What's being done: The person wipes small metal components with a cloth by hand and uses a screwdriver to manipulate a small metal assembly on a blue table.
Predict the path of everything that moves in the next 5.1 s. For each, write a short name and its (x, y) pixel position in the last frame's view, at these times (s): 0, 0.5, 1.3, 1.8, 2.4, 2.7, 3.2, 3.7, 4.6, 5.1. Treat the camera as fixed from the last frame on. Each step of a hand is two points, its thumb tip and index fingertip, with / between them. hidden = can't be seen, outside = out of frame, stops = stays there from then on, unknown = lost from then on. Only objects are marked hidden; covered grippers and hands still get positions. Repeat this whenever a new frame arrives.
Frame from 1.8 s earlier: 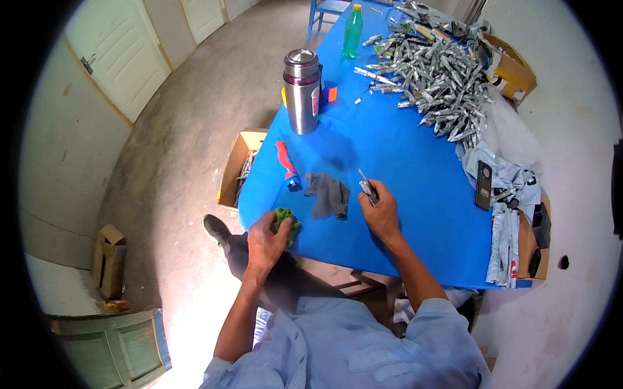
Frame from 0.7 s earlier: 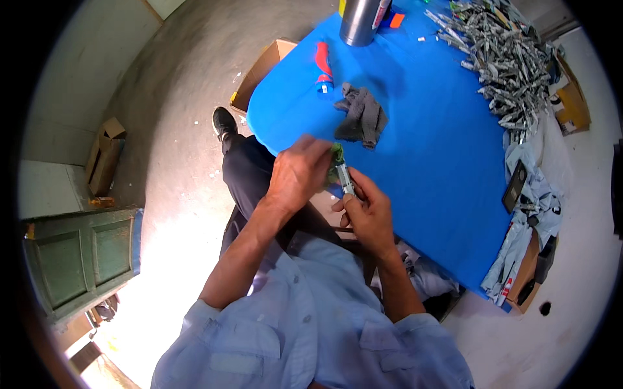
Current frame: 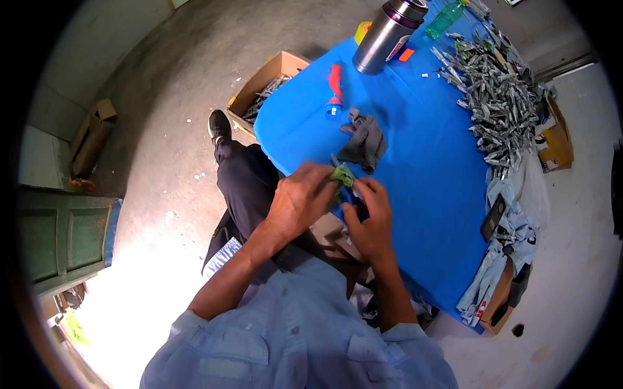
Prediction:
green cloth: (341, 178) (339, 179) (332, 183) (327, 183) (324, 178) (368, 199) (355, 171) (346, 181) stops
slim silver metal assembly: (349, 185) (357, 186) (358, 189) (356, 191) (355, 187) (344, 182) (350, 192) (351, 191) (319, 160) (319, 165)
red and blue electric screwdriver: (335, 89) (335, 89) (413, 116) (415, 72) (406, 69) stops
left hand: (331, 184)/(331, 170) (333, 176)/(329, 165) (327, 173)/(324, 166) (324, 173)/(321, 167) (320, 168)/(316, 161) (360, 208)/(363, 200) (349, 178)/(349, 172) (344, 177)/(343, 171) (338, 180)/(338, 173) (343, 186)/(343, 179)
right hand: (348, 206)/(355, 181) (375, 165)/(379, 151) (408, 129)/(415, 115) (404, 70)/(411, 78) (366, 203)/(373, 194) (357, 207)/(363, 200) (356, 205)/(360, 200) (358, 206)/(362, 202) (349, 187)/(352, 183) (345, 188)/(349, 187)

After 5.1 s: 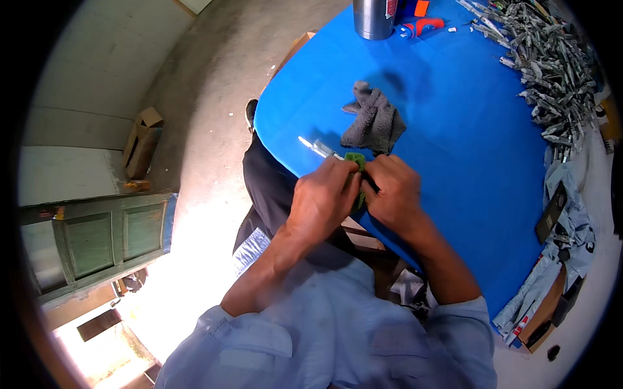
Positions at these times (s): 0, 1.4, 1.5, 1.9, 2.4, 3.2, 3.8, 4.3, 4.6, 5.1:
green cloth: (356, 168) (337, 186) (331, 192) (366, 177) (390, 163) (300, 182) (328, 163) (329, 165) (313, 176) (326, 168)
slim silver metal assembly: (328, 154) (335, 149) (334, 144) (339, 145) (349, 141) (336, 144) (326, 160) (326, 162) (336, 148) (330, 159)
left hand: (354, 177)/(353, 168) (331, 144)/(318, 144) (332, 139)/(321, 138) (336, 180)/(320, 169) (346, 169)/(332, 159) (311, 187)/(306, 174) (309, 185)/(311, 189) (310, 189)/(309, 190) stops
right hand: (360, 177)/(365, 176) (345, 182)/(342, 162) (342, 189)/(339, 170) (382, 165)/(379, 147) (413, 151)/(397, 136) (315, 186)/(304, 168) (337, 157)/(333, 145) (339, 161)/(334, 148) (327, 183)/(316, 169) (335, 168)/(330, 154)

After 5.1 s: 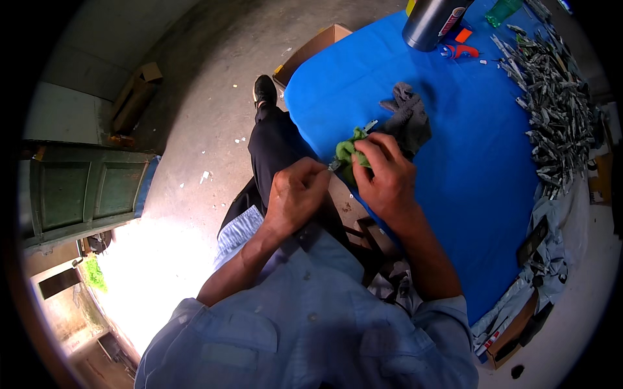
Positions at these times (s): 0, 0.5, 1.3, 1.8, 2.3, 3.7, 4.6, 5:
green cloth: (349, 156) (352, 155) (346, 160) (333, 166) (347, 159) (327, 175) (361, 160) (339, 170)
slim silver metal assembly: (350, 149) (347, 152) (357, 137) (356, 142) (358, 139) (355, 146) (344, 164) (360, 145)
left hand: (323, 175)/(322, 176) (323, 177)/(322, 177) (325, 175)/(323, 176) (320, 180)/(317, 181) (323, 176)/(322, 176) (324, 182)/(325, 185) stops
right hand: (357, 158)/(358, 143) (360, 154)/(358, 141) (353, 160)/(354, 147) (338, 175)/(337, 163) (355, 158)/(358, 147) (339, 182)/(335, 170) (367, 155)/(369, 140) (350, 174)/(344, 160)

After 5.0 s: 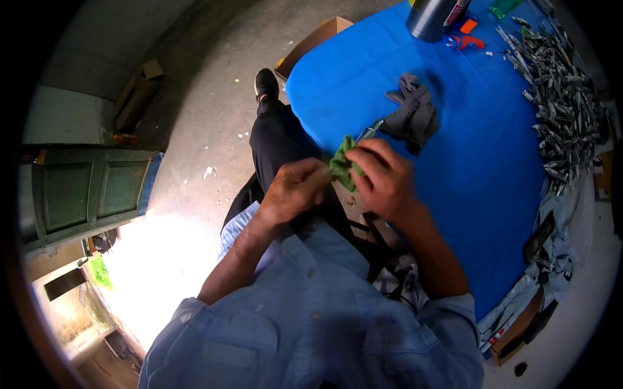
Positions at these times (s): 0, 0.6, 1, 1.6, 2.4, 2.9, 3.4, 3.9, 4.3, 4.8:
green cloth: (344, 163) (357, 155) (348, 158) (371, 145) (328, 164) (355, 145) (330, 164) (352, 146) (364, 139) (351, 156)
slim silver metal assembly: (365, 138) (342, 161) (362, 131) (347, 153) (354, 134) (340, 148) (352, 131) (343, 146) (347, 147) (365, 130)
left hand: (327, 170)/(331, 182) (326, 169)/(332, 182) (325, 168)/(331, 181) (326, 166)/(331, 181) (324, 172)/(327, 171) (327, 166)/(329, 171) (323, 165)/(325, 169) (325, 167)/(327, 172) (335, 166)/(335, 167) (337, 165)/(336, 167)
right hand: (354, 167)/(349, 153) (366, 156)/(366, 143) (357, 163)/(353, 148) (376, 141)/(379, 127) (340, 173)/(338, 159) (361, 145)/(363, 127) (340, 173)/(336, 160) (356, 148)/(358, 133) (368, 135)/(373, 125) (356, 162)/(356, 147)

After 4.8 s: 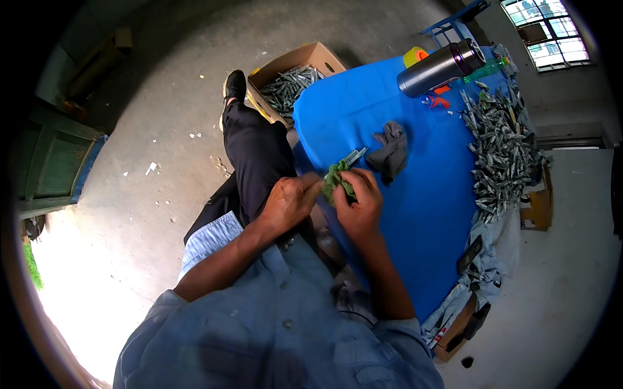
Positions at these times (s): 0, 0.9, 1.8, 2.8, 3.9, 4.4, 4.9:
green cloth: (336, 179) (340, 181) (345, 178) (350, 170) (328, 175) (347, 174) (332, 172)
slim silver metal assembly: (349, 159) (349, 163) (339, 168) (330, 169) (342, 161) (333, 163) (341, 157)
left hand: (320, 185)/(317, 186) (324, 186)/(321, 188) (323, 184)/(317, 188) (308, 178)/(304, 197) stops
right hand: (338, 185)/(343, 172) (345, 183)/(350, 173) (352, 174)/(356, 167) (353, 163)/(358, 155) (332, 180)/(336, 170) (355, 168)/(359, 161) (338, 169)/(346, 164)

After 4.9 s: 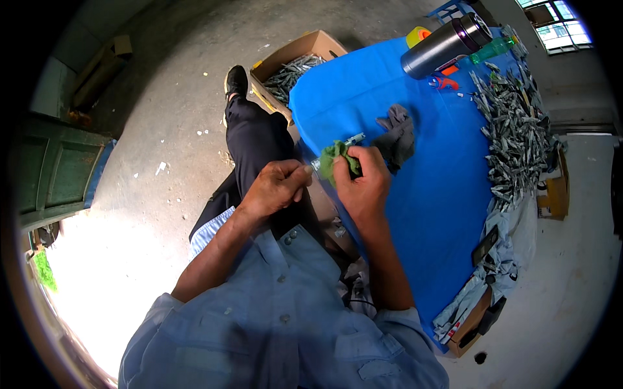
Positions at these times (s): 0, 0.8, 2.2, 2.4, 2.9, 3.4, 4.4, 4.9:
green cloth: (334, 161) (322, 166) (323, 176) (330, 178) (325, 170) (328, 169) (322, 170) (333, 176)
left hand: (310, 167)/(305, 188) (309, 172)/(305, 189) (314, 167)/(317, 171) (315, 168)/(317, 171) (312, 168)/(315, 175) (312, 169)/(314, 175) (313, 174)/(316, 179) (312, 175)/(314, 182)
right hand: (340, 158)/(348, 153) (321, 173)/(326, 163) (329, 182)/(329, 169) (332, 181)/(335, 168) (329, 174)/(331, 164) (333, 173)/(336, 161) (329, 179)/(325, 167) (342, 175)/(344, 162)

